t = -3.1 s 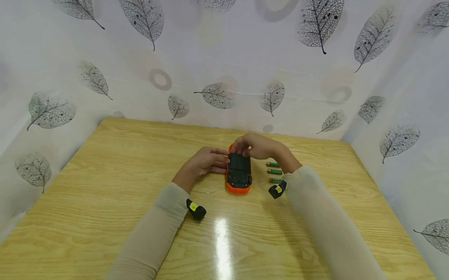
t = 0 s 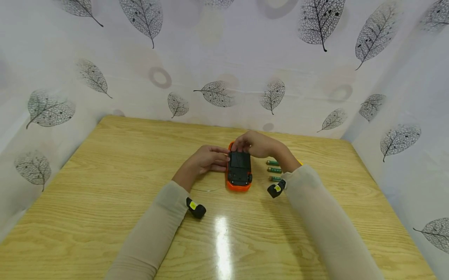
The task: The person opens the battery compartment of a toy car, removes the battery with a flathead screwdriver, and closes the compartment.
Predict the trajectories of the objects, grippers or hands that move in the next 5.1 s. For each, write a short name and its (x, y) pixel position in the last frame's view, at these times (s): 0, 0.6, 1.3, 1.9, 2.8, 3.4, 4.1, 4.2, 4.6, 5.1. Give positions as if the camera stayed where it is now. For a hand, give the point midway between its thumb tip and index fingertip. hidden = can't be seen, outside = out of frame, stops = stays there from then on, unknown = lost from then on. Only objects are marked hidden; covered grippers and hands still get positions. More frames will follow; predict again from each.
right hand: (238, 151) (238, 150) (238, 150) (237, 154) (237, 157) (241, 164) stops

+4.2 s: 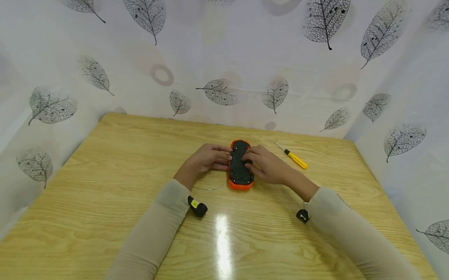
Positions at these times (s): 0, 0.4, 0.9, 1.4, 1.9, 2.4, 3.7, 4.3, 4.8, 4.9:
left hand: (232, 154) (232, 154) (232, 154) (232, 154) (232, 155) (231, 155) (226, 146) (232, 155) (230, 161) (230, 160)
right hand: (243, 164) (243, 164) (244, 165) (245, 166) (242, 173) (247, 170) (247, 167) (247, 165) (250, 161) (249, 161)

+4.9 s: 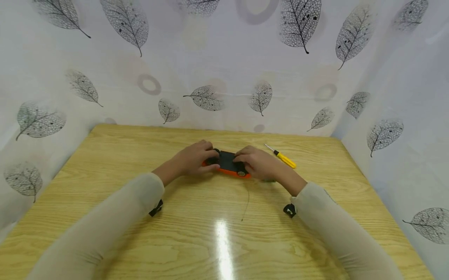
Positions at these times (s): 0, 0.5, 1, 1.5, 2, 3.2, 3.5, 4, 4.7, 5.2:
left hand: (218, 164) (218, 164) (218, 167) (209, 167) (208, 165) (205, 165) (205, 166) (204, 165) (205, 159) (202, 156)
right hand: (238, 163) (239, 172) (243, 170) (245, 169) (244, 171) (246, 168) (247, 168) (248, 167) (248, 161) (250, 158)

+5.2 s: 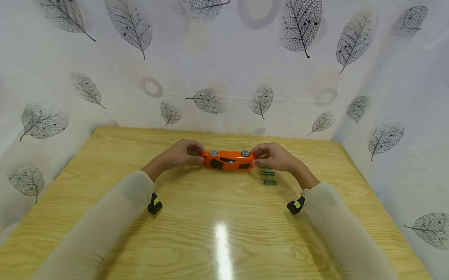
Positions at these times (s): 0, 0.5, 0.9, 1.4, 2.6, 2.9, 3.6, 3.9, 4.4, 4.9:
left hand: (204, 158) (203, 155) (204, 152) (205, 148) (207, 151) (206, 151) (212, 159) (211, 159) (210, 156) (214, 155)
right hand: (251, 160) (252, 157) (252, 154) (251, 150) (250, 153) (250, 153) (249, 160) (247, 164) (246, 174) (243, 178)

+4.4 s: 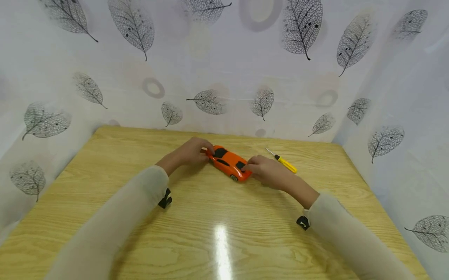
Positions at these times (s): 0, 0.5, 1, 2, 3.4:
left hand: (210, 157) (214, 156) (222, 163) (227, 168) (228, 171)
right hand: (246, 175) (243, 179) (241, 180) (231, 192) (224, 188)

